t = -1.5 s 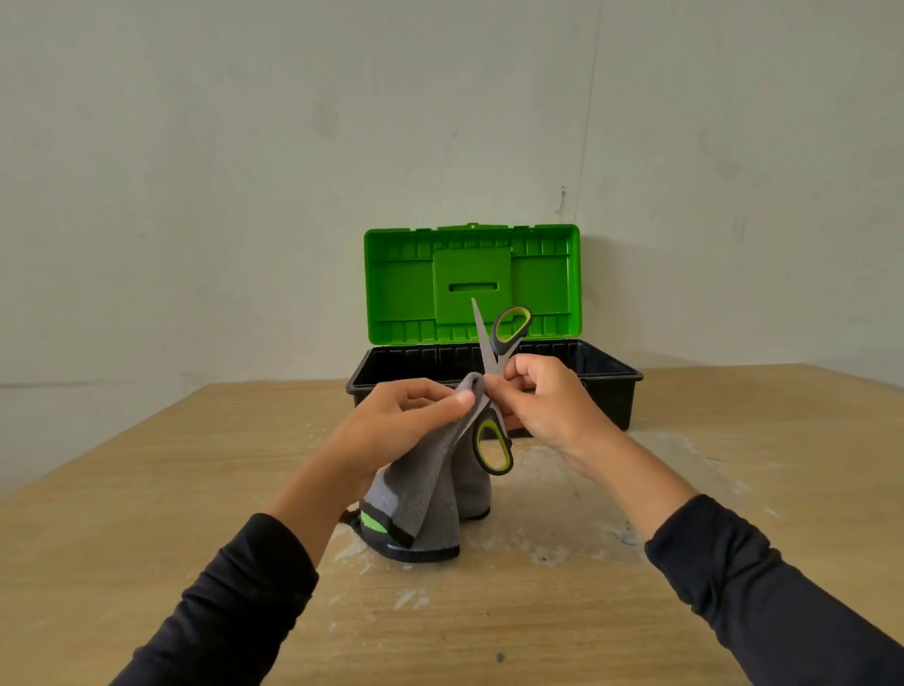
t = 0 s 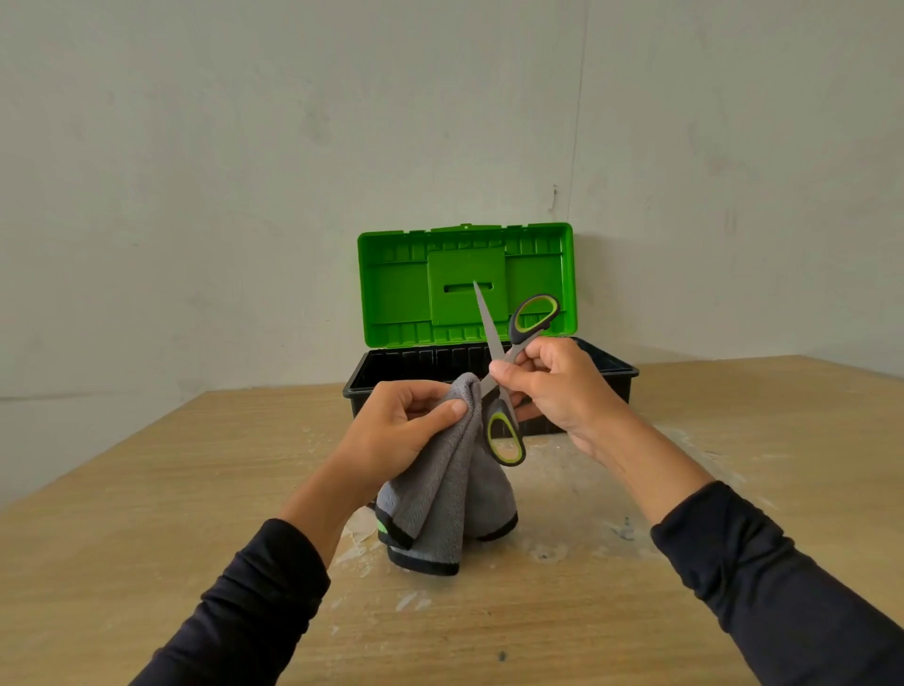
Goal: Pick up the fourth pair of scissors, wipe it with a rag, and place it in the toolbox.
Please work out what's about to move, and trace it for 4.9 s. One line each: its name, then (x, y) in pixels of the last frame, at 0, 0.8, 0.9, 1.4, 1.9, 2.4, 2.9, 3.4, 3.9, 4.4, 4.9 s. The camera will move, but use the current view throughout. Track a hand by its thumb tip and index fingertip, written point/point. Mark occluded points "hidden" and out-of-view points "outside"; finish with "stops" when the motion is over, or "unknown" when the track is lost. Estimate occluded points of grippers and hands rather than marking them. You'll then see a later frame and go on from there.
black and green scissors: (501, 379) (498, 384) (505, 392) (492, 409) (478, 417) (481, 427) (483, 424) (503, 412) (514, 396) (509, 395) (474, 399)
gray rag with black trim: (445, 484) (422, 417) (415, 413) (418, 475) (411, 485) (416, 494) (417, 488) (398, 478) (361, 455) (413, 508) (412, 509)
left hand: (464, 403)/(475, 402) (391, 350)/(412, 360) (376, 344)/(401, 350) (458, 404)/(470, 401) (459, 425)/(466, 420) (471, 431)/(478, 423) (475, 418)/(465, 424) (445, 404)/(445, 404) (389, 371)/(390, 373) (481, 461)/(446, 377) (439, 397)/(412, 346)
right hand: (489, 362)/(499, 372) (485, 379)/(481, 395) (496, 389)/(486, 406) (481, 410)/(496, 414) (470, 415)/(482, 423) (472, 420)/(482, 427) (484, 413)/(495, 417) (500, 398)/(515, 405) (511, 382)/(522, 394) (514, 382)/(518, 360) (490, 417)/(489, 371)

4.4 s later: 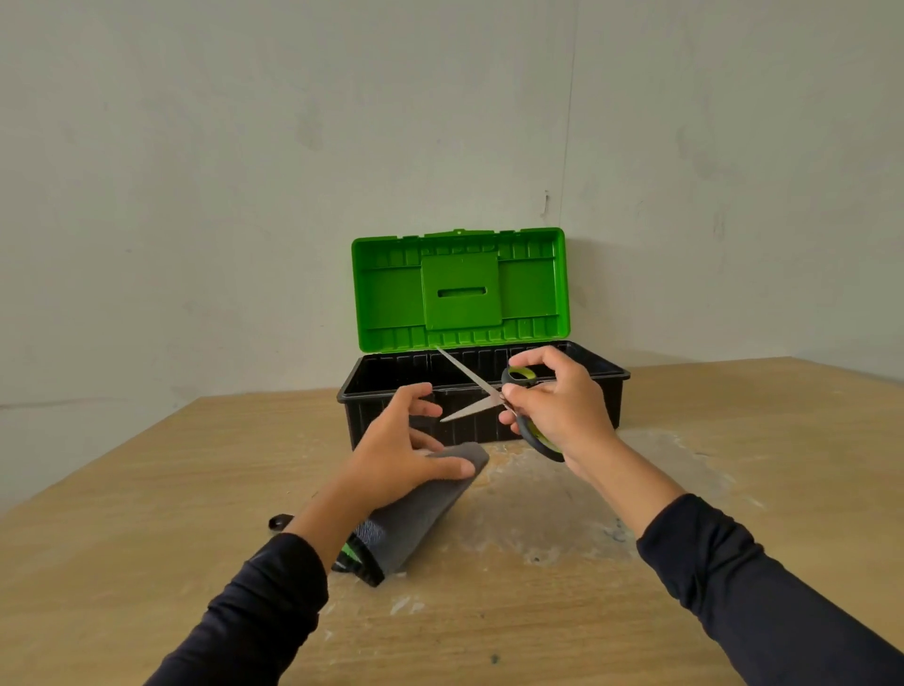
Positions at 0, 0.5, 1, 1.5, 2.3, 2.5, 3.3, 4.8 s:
black and green scissors: (501, 399) (466, 403) (460, 407) (461, 401) (488, 360) (493, 376) hidden hidden
gray rag with black trim: (407, 512) (406, 514) (406, 514) (406, 514) (406, 514) (406, 514) (406, 514) (351, 457)
left hand: (474, 464)/(439, 382) (432, 402)/(405, 351) (418, 394)/(399, 371) (410, 384)/(392, 381) (468, 446)/(466, 455) (468, 451)/(467, 459) (468, 451)/(465, 461) (333, 414)/(311, 429)
right hand: (507, 386)/(511, 364) (483, 421)/(482, 375) (497, 436)/(479, 393) (491, 422)/(484, 393) (509, 364)/(512, 353) (509, 379)/(511, 370) (528, 385)/(515, 390) (383, 412)/(376, 392)

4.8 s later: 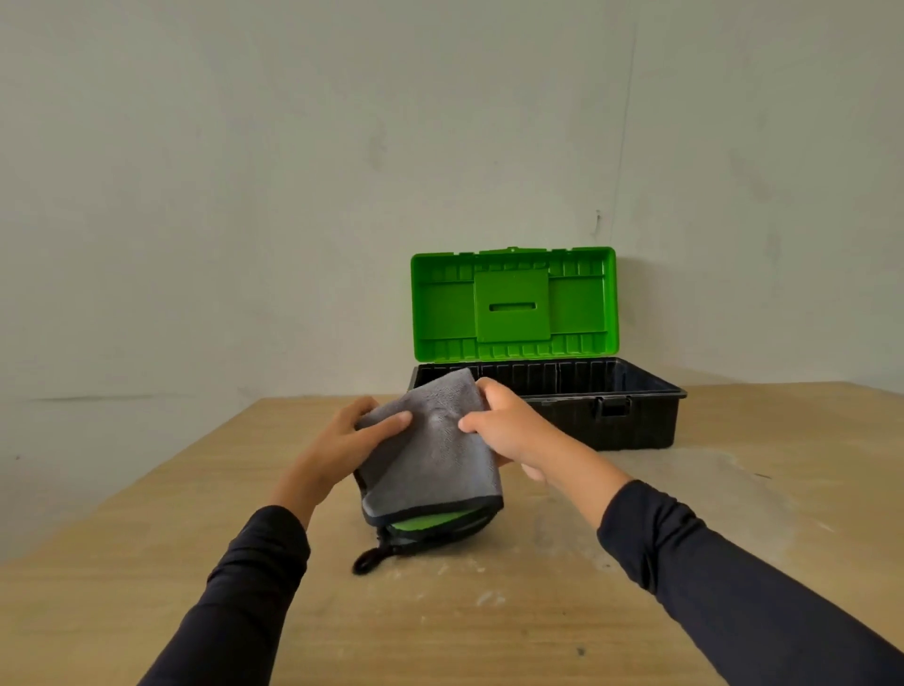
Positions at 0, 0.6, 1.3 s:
gray rag with black trim: (428, 460) (332, 446) (334, 461)
left hand: (414, 420)/(390, 432) (305, 413)/(286, 400) (309, 422)/(304, 424)
right hand: (459, 420)/(451, 401) (352, 429)/(369, 411) (355, 425)/(369, 417)

